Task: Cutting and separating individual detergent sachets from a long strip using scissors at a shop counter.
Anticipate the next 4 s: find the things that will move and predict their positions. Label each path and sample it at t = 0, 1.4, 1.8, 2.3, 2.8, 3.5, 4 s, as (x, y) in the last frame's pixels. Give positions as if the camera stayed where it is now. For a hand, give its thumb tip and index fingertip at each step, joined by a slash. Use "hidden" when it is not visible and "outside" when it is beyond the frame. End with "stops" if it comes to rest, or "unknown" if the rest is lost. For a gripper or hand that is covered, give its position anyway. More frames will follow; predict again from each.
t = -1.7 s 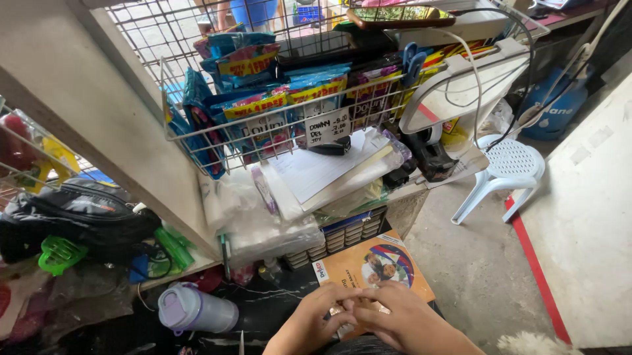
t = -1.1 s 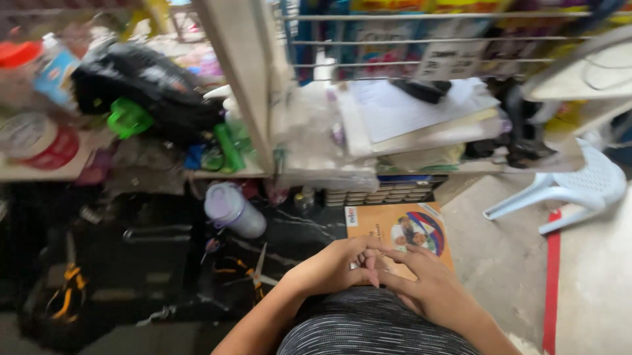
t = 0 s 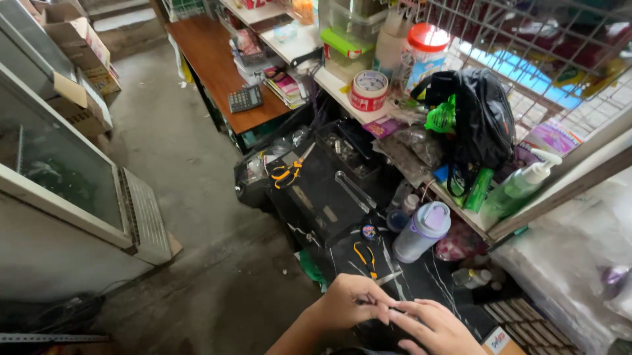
left hand: (391, 315)/(393, 303) (418, 315)/(422, 306) (444, 349)/(447, 347) outside outside outside outside/(500, 344)
right hand: (400, 343)/(392, 315) (419, 340)/(418, 315) outside/(460, 354) outside outside outside outside

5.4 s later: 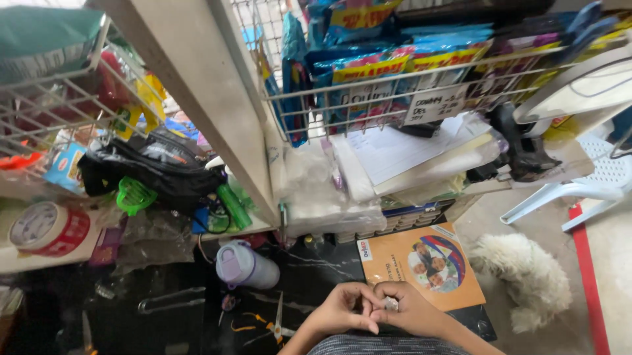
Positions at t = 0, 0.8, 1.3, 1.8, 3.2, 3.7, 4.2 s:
stack of black phones: (464, 10) (464, 10) (464, 10) (464, 10) hidden hidden (623, 59)
left hand: (376, 331)/(380, 306) (369, 305)/(358, 290) (339, 304)/(331, 288) (326, 278)/(331, 268) (352, 303)/(345, 273) (439, 252)/(431, 229) (462, 129)/(446, 129)
right hand: (370, 317)/(378, 313) (413, 222)/(412, 217) (475, 22)/(427, 3) (549, 11)/outside unknown

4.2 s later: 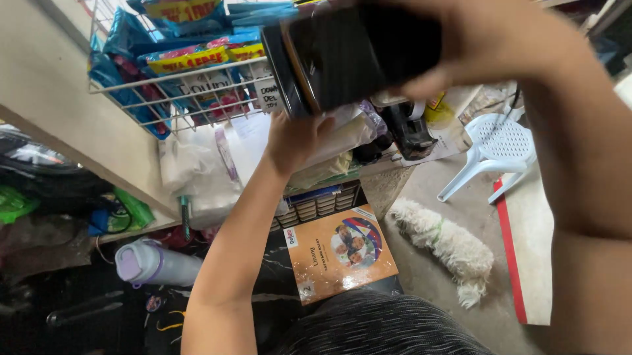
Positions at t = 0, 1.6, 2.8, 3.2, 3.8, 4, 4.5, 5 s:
stack of black phones: (355, 54) (290, 117) stops
blue Downy sachet strip: (183, 14) (183, 14) outside (263, 74) (347, 177) (324, 218) (268, 260) (275, 273)
left hand: (336, 118)/(325, 119) (245, 151)/(240, 120) (262, 271)/(263, 245) (251, 267)/(249, 244) (211, 292)/(204, 273) (234, 289)/(232, 270) (229, 271)/(243, 249) (265, 278)/(281, 273)
right hand: (401, 102)/(372, 5) (300, 131)/(317, 109) outside (267, 23)/(265, 17) (331, 207)/(333, 198) (313, 236)/(315, 223) (301, 266)/(289, 262) (288, 293)/(278, 267)

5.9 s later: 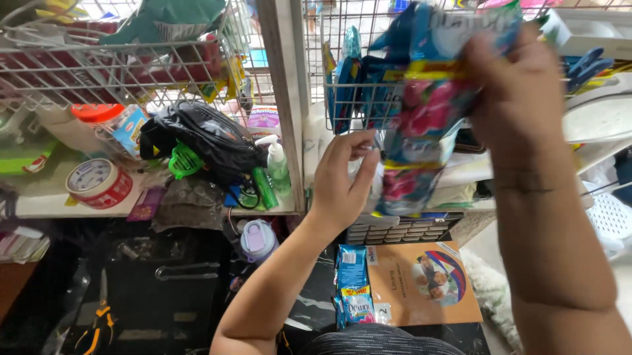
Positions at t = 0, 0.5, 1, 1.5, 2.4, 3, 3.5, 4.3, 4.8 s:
blue Downy sachet strip: (434, 104) (436, 189) (425, 164) (341, 279) stops
small blue Downy sachet packet: hidden hidden hidden (372, 234) (371, 276) stops
folded bundle of Downy sachets: (380, 94) (380, 94) (380, 94) (380, 94) (380, 94) (380, 94) (399, 81) (401, 49) (488, 108)
left hand: (373, 155)/(373, 132) (370, 173)/(413, 128) (415, 266)/(435, 266) (319, 237)/(320, 238) (382, 71)/(384, 69) (366, 89)/(395, 79) (340, 56)/(359, 29) (343, 62)/(347, 4) unknown
right hand: (470, 42)/(482, 30) (456, 311)/(421, 298) (504, 117)/(424, 120) (369, 249)/(363, 241) (441, 68)/(445, 44) (425, 55)/(401, 11) (396, 61)/(369, 16) (404, 40)/(408, 28) (481, 108)/(500, 93)

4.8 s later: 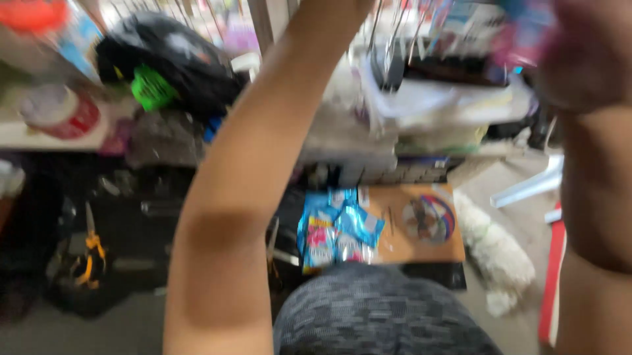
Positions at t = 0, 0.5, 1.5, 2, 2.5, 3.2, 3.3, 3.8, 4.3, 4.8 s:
orange and black scissors: (275, 251) (272, 253) (269, 254) (294, 237) (359, 229) (387, 235) (387, 237) (396, 232) (404, 200) (416, 262)
folded bundle of Downy sachets: (523, 35) (415, 225) (388, 201) stops
blue Downy sachet strip: hidden (399, 149) (323, 209) (323, 209) (323, 209) (320, 216) (318, 214) (333, 213) (362, 210) (350, 215)
right hand: (515, 35)/(545, 13) (445, 216)/(433, 214) (396, 225)/(399, 217) (326, 253)/(323, 216) (356, 268)/(360, 220) (388, 262)/(382, 235) (388, 261)/(381, 238) (383, 269)/(385, 225) (380, 219)/(393, 205) (432, 301)/(409, 271)

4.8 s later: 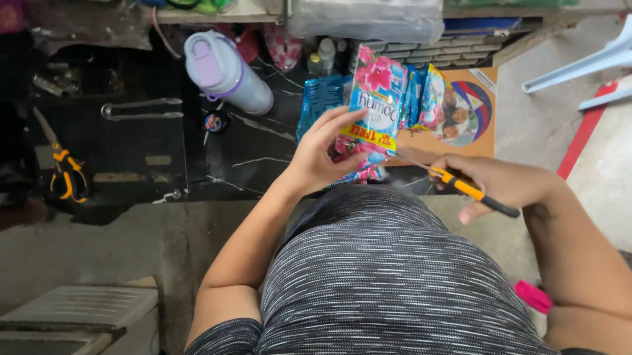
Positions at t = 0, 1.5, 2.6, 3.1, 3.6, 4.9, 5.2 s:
orange and black scissors: (442, 176) (396, 145) (420, 148) (436, 150) (409, 157) (384, 134) (413, 98)
blue Downy sachet strip: (367, 123) (345, 158) (341, 123) (339, 123) (356, 130) (341, 156) (350, 142)
single Downy sachet: hidden (323, 116) (270, 133) stops
left hand: (366, 156)/(363, 111) (300, 134)/(310, 118) (343, 150)/(339, 115) (342, 150)/(337, 114) (357, 160)/(354, 120) (282, 150)/(276, 143) (349, 167)/(337, 136)
right hand: (458, 221)/(432, 184) (377, 157)/(387, 136) (429, 185)/(407, 143) (448, 190)/(433, 151) (420, 193)/(404, 154) (364, 158)/(373, 136) (378, 119)/(397, 103)

